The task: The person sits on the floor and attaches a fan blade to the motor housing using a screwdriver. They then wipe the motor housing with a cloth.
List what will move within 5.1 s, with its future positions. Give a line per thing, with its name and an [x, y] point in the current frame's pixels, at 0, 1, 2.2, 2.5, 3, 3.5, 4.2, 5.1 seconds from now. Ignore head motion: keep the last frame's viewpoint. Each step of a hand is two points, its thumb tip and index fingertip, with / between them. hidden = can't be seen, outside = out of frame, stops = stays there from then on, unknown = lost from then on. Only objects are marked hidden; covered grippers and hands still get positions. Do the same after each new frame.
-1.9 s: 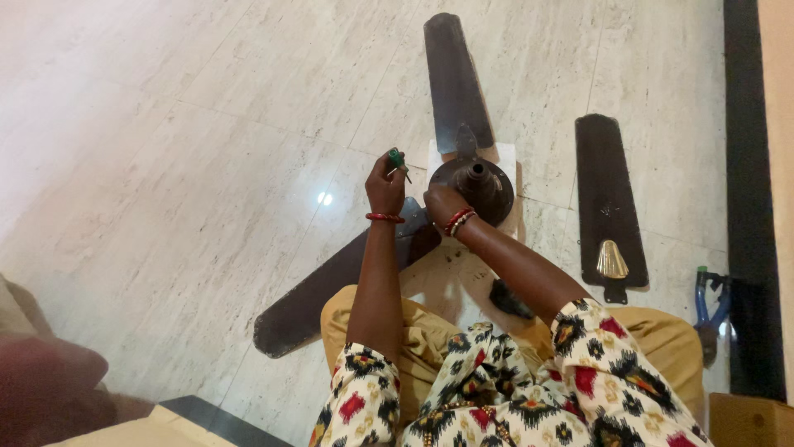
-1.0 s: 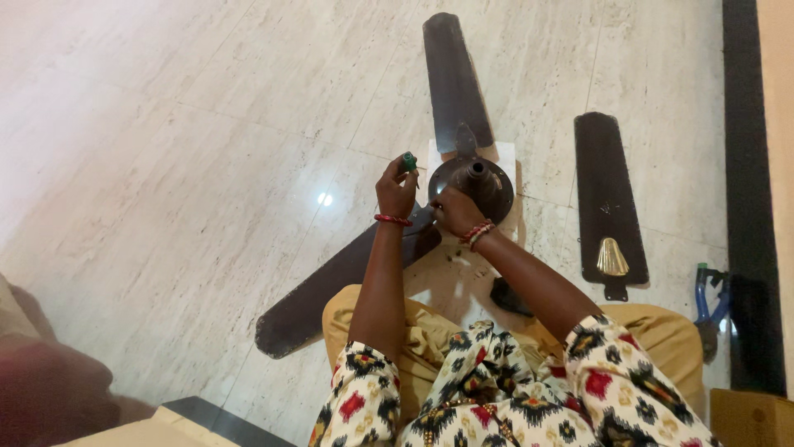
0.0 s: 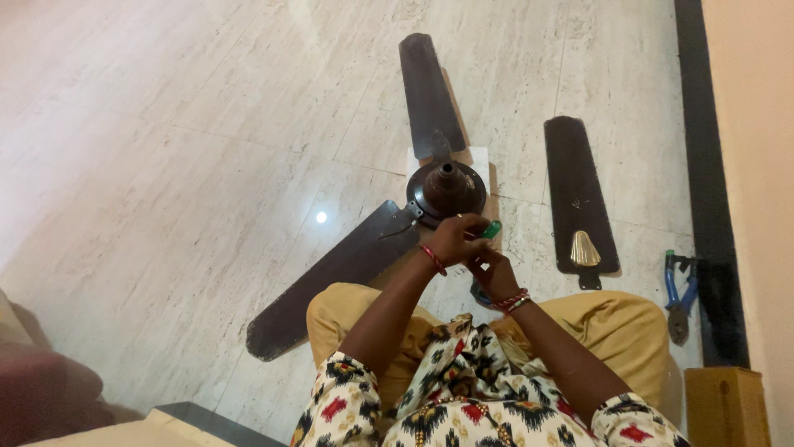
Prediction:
green-handled screwdriver: [489, 232] [455, 281] [452, 290] stops
dark brown fan blade: [330, 278] [338, 284] [387, 248] [441, 208] [650, 144] [630, 161] [605, 186] [603, 189]
left hand: [488, 242]/[488, 223] [400, 274]/[387, 214] [434, 305]/[499, 255] [487, 264]/[546, 233] [467, 260]/[470, 223] [455, 253]/[455, 224] [457, 279]/[451, 249] [442, 243]/[431, 223]
right hand: [464, 263]/[468, 252] [464, 302]/[471, 301] [508, 257]/[497, 258] [552, 257]/[545, 249] [643, 224]/[647, 227] [645, 221]/[640, 210] [601, 255]/[587, 234] [580, 268]/[576, 233]

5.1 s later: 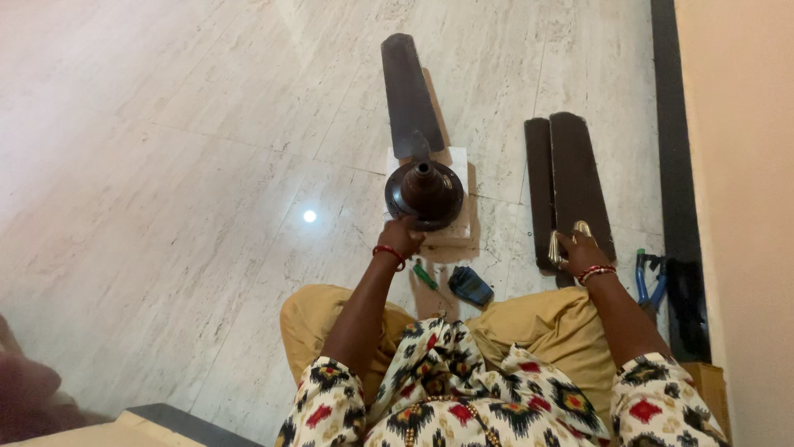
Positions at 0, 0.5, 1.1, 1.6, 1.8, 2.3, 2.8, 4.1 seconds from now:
dark brown fan blade: [411, 97] [411, 97] [402, 98] [413, 97] [414, 97] [410, 101] [367, 138] [360, 129]
round brown fan motor housing: [424, 194] [424, 194] [418, 197] [419, 200] [420, 201] [424, 204] [455, 217] [458, 210]
white foam block: [428, 202] [421, 198] [416, 197] [418, 201] [418, 203] [423, 206] [439, 218] [445, 206]
left hand: [425, 238]/[415, 218] [395, 219]/[383, 202] [393, 232]/[378, 209] [380, 227]/[371, 211] [380, 227]/[372, 212] [391, 240]/[377, 220] [428, 261]/[427, 252] [382, 209]/[379, 191]
right hand: [558, 265]/[555, 230] [516, 252]/[524, 232] [454, 244]/[468, 220] [450, 260]/[466, 229] [450, 262]/[467, 232] [455, 256]/[472, 231] [504, 215]/[515, 209] [443, 270]/[474, 242]

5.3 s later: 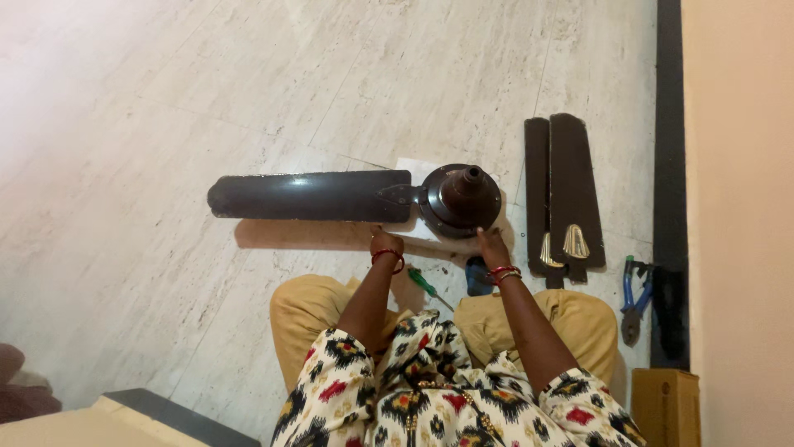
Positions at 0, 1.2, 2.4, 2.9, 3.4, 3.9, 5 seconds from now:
green-handled screwdriver: [428, 288] [428, 288] [469, 216] [455, 192] [449, 189] [442, 190] [433, 195]
dark brown fan blade: [313, 196] [325, 217] [321, 227] [316, 228] stops
left hand: [393, 239]/[377, 230] [432, 304]/[427, 297] [389, 229]/[368, 190] [396, 254]/[392, 194] [398, 253]/[396, 194] stops
right hand: [474, 222]/[486, 228] [469, 298]/[467, 287] [466, 216]/[477, 200] [447, 197]/[460, 170] [438, 196]/[452, 170] [432, 194]/[445, 176] [429, 187]/[435, 181]

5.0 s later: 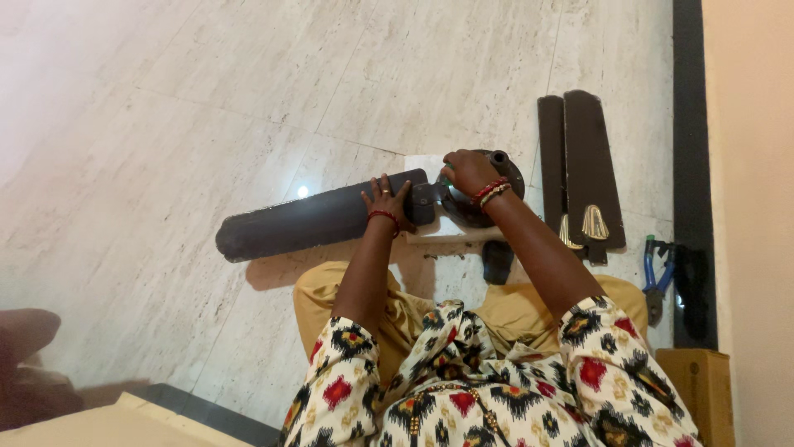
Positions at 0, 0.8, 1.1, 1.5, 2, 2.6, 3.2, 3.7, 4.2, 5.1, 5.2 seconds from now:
right hand: [443, 170]/[448, 164] [451, 174]/[446, 162] [448, 177]/[449, 169] [444, 176]/[448, 168] [445, 173]/[451, 165] [452, 174]/[452, 166] [439, 178]/[449, 175] [446, 182]/[445, 181] [451, 185]/[449, 178] [456, 179]/[456, 168] [457, 179]/[454, 173]

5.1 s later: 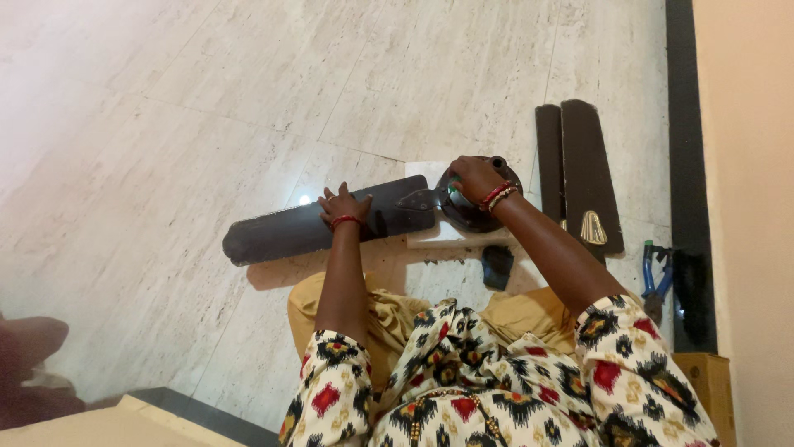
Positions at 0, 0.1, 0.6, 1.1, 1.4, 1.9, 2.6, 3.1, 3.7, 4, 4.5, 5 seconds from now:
left hand: [371, 197]/[343, 183] [375, 198]/[350, 184] [389, 198]/[373, 184] [447, 192]/[433, 159] [447, 195]/[433, 158] [444, 195]/[444, 171] [447, 196]/[449, 179] [447, 193]/[448, 174] [448, 192]/[444, 179] [449, 194]/[443, 168] [452, 194]/[448, 179] [453, 199]/[450, 183]
right hand: [453, 186]/[453, 176] [454, 186]/[451, 181] [450, 170]/[447, 164] [449, 185]/[432, 162] [452, 189]/[432, 162] [436, 186]/[433, 159] [447, 190]/[454, 172] [448, 184]/[448, 173] [443, 186]/[449, 173] [445, 185]/[449, 173] [448, 184]/[445, 174] [449, 184]/[466, 176]

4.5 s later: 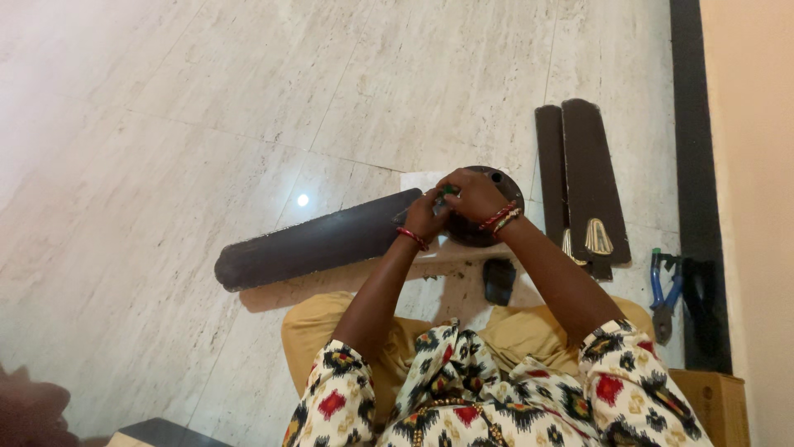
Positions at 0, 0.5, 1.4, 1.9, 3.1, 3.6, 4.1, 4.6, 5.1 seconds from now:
green-handled screwdriver: [447, 191] [448, 195] [447, 191] [442, 193] [438, 202] [409, 182] [414, 184] [421, 188] [447, 203]
left hand: [450, 205]/[446, 189] [451, 209]/[447, 193] [447, 208]/[442, 200] [446, 211]/[441, 193] [445, 211]/[441, 197] [423, 182]/[420, 183] [428, 184]/[423, 187] [431, 193]/[422, 196] [439, 213]/[445, 199]
right hand: [446, 195]/[443, 185] [446, 195]/[463, 187] [439, 194]/[452, 191] [440, 196]/[446, 184] [443, 206]/[437, 196] [442, 212]/[445, 207] [445, 212]/[446, 213] [458, 272]/[458, 267] [448, 217]/[455, 211]

